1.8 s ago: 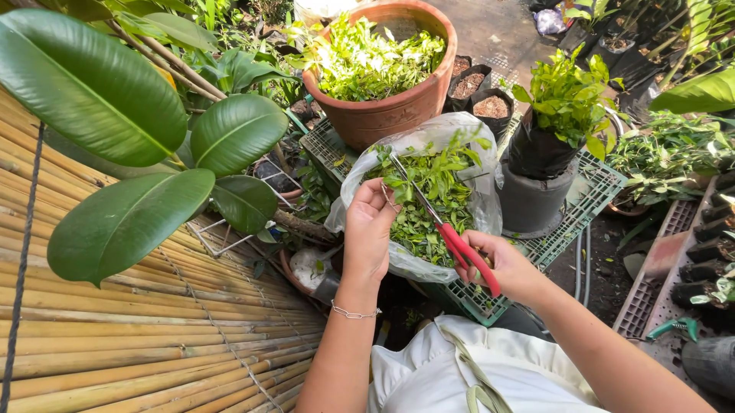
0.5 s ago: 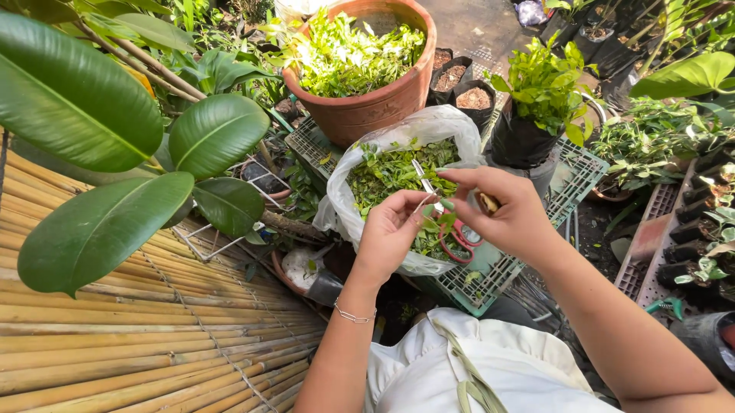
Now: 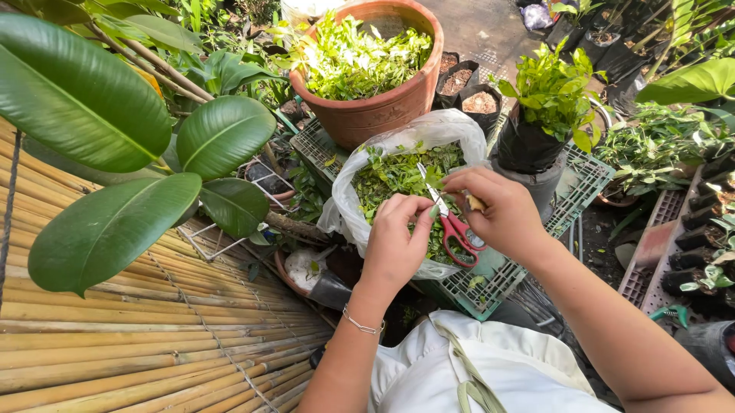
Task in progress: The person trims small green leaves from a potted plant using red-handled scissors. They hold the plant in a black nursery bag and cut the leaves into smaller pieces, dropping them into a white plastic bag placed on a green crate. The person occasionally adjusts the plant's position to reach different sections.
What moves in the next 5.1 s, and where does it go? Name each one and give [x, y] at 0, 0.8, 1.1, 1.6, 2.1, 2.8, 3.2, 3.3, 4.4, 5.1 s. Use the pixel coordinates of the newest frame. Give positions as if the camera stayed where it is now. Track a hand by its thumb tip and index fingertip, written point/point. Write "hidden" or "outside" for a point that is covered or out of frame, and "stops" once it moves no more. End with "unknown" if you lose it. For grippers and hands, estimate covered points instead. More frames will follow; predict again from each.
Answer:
small wooden-handled knife: [474, 202] [477, 194] [461, 209] [458, 229] [428, 210] [465, 189] [449, 220] [446, 224] [478, 180] [498, 199]
thin stem cutting: [438, 202] [429, 207] [421, 207] [425, 210] [408, 207] [416, 204] [419, 210] [420, 210] [449, 203] [459, 184]
left hand: [430, 213]/[429, 207] [430, 207]/[425, 204] [419, 204]/[415, 201] [425, 208]/[424, 206] [410, 207]/[406, 203] [408, 208]/[403, 204] [412, 205]/[415, 199] [412, 205]/[415, 200] [436, 218]/[437, 208] [419, 203]/[424, 198]
right hand: [455, 201]/[448, 188] [451, 201]/[447, 192] [464, 198]/[446, 201] [451, 206]/[447, 225] [425, 188]/[421, 204] [464, 159]/[452, 174] [447, 195]/[439, 217] [443, 200]/[437, 220] [487, 153]/[472, 171] [482, 185]/[478, 176]

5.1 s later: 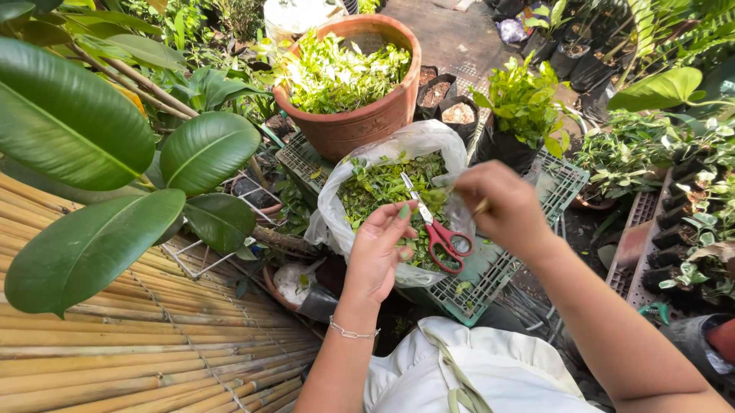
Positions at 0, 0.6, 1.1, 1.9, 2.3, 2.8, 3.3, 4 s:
small wooden-handled knife: [480, 206] [541, 134] [518, 156] [478, 195] [471, 229] [432, 191] [418, 191] [462, 174]
thin stem cutting: [442, 193] [512, 118] hidden hidden hidden hidden hidden hidden
left hand: [404, 213]/[409, 207] [399, 212]/[406, 198] [406, 216]/[401, 202] [410, 218]/[411, 211] [417, 224]/[421, 212] [389, 231]/[384, 209] [386, 231]/[380, 212] [385, 211]/[378, 201]
right hand: [464, 194]/[459, 185] [543, 121]/[527, 121] [504, 139]/[502, 142] [471, 199]/[444, 178] [456, 216]/[435, 208] [428, 195]/[410, 181] [414, 193]/[409, 187] [433, 179]/[417, 160]

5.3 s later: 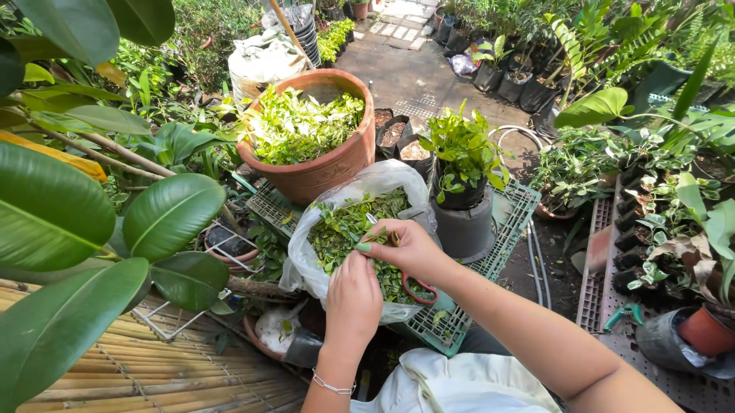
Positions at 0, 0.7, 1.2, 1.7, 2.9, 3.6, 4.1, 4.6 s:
small wooden-handled knife: [392, 239] [396, 231] [400, 226] [402, 228] [417, 226] [393, 263] [386, 267] [400, 233]
leafy yellow-green sprig: [367, 247] [379, 262] [363, 250] [370, 252] [368, 261] [362, 257] [369, 255] [382, 265]
left hand: [370, 264]/[365, 255] [369, 272]/[365, 277] [356, 263]/[358, 272] [368, 263]/[368, 267] [360, 259]/[358, 266] [355, 251]/[355, 255] [363, 252]/[363, 258] [380, 267]/[376, 271]
right hand: [364, 249]/[363, 248] [387, 213]/[394, 219] [375, 238]/[374, 231] [372, 236]/[373, 236] [399, 221]/[402, 216] [389, 255]/[380, 262] [380, 253]/[369, 251] [395, 210]/[393, 221]

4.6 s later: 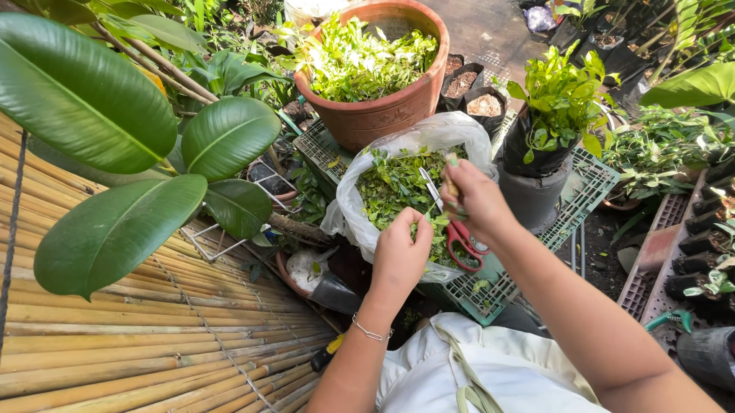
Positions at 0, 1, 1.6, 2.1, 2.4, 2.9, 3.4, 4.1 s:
small wooden-handled knife: [452, 190] [453, 223] [461, 207] [451, 218] [465, 204] [443, 225] [453, 220] [452, 221]
leafy yellow-green sprig: [430, 220] [417, 229] [414, 234] [413, 235] [416, 229] [419, 217] stops
left hand: [428, 222]/[421, 226] [412, 208]/[418, 220] [413, 212]/[416, 230] [413, 210]/[410, 235] [415, 208]/[420, 216] [421, 208]/[416, 210] [422, 210]/[416, 210] [414, 216]/[417, 203]
right hand: [451, 165]/[447, 177] [449, 204]/[445, 216] [460, 183]/[452, 200] [449, 200]/[443, 214] [466, 182]/[457, 197] [439, 204]/[437, 219] [451, 196]/[443, 213] [450, 198]/[442, 214]

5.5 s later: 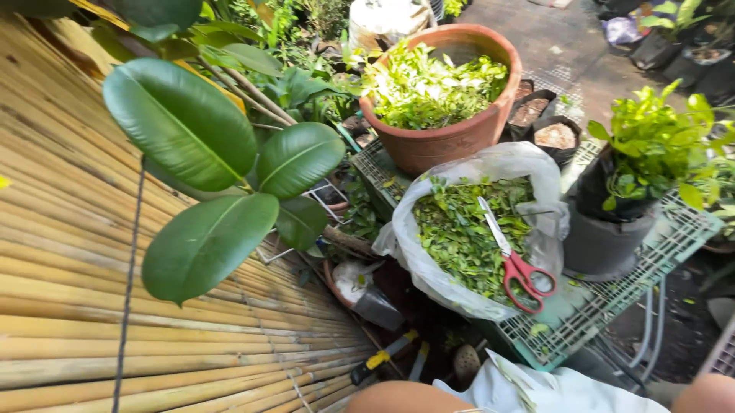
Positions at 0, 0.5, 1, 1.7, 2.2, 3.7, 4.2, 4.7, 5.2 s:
small wooden-handled knife: hidden hidden hidden outside [725, 156] hidden outside [697, 193] [693, 262]
leafy yellow-green sprig: hidden hidden hidden [716, 137] [684, 138] [635, 144] [706, 134] stops

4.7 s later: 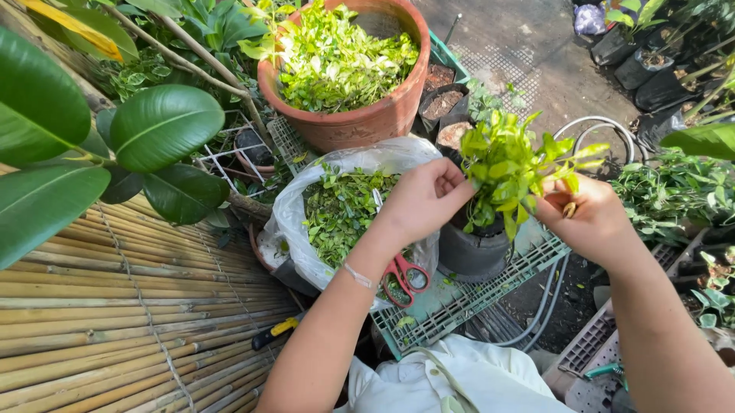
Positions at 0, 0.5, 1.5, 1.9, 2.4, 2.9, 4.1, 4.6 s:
small wooden-handled knife: [570, 209] [537, 274] [395, 227] [396, 209] [397, 186] [388, 239] [417, 228] [383, 256]
leafy green sprig: hidden hidden [290, 187] [271, 202] [325, 183] [326, 250] [333, 269] [329, 274]
left hand: [474, 187]/[462, 191] [334, 176]/[328, 170] [305, 213]/[305, 205] [271, 203]/[274, 198] [308, 206]/[307, 201] [311, 249]/[300, 216] [334, 256]/[337, 249] [326, 250]/[325, 245]
right hand: [537, 206]/[541, 202] [507, 277]/[513, 267] [375, 231]/[373, 220] [342, 216]/[328, 197] [363, 182]/[362, 174] [352, 235]/[350, 222] [385, 214]/[384, 206] [350, 251]/[350, 242]

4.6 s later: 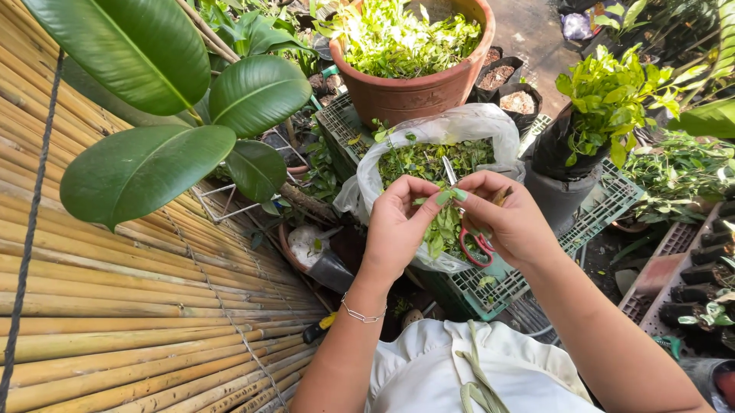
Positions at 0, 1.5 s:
small wooden-handled knife: [501, 198] [485, 207]

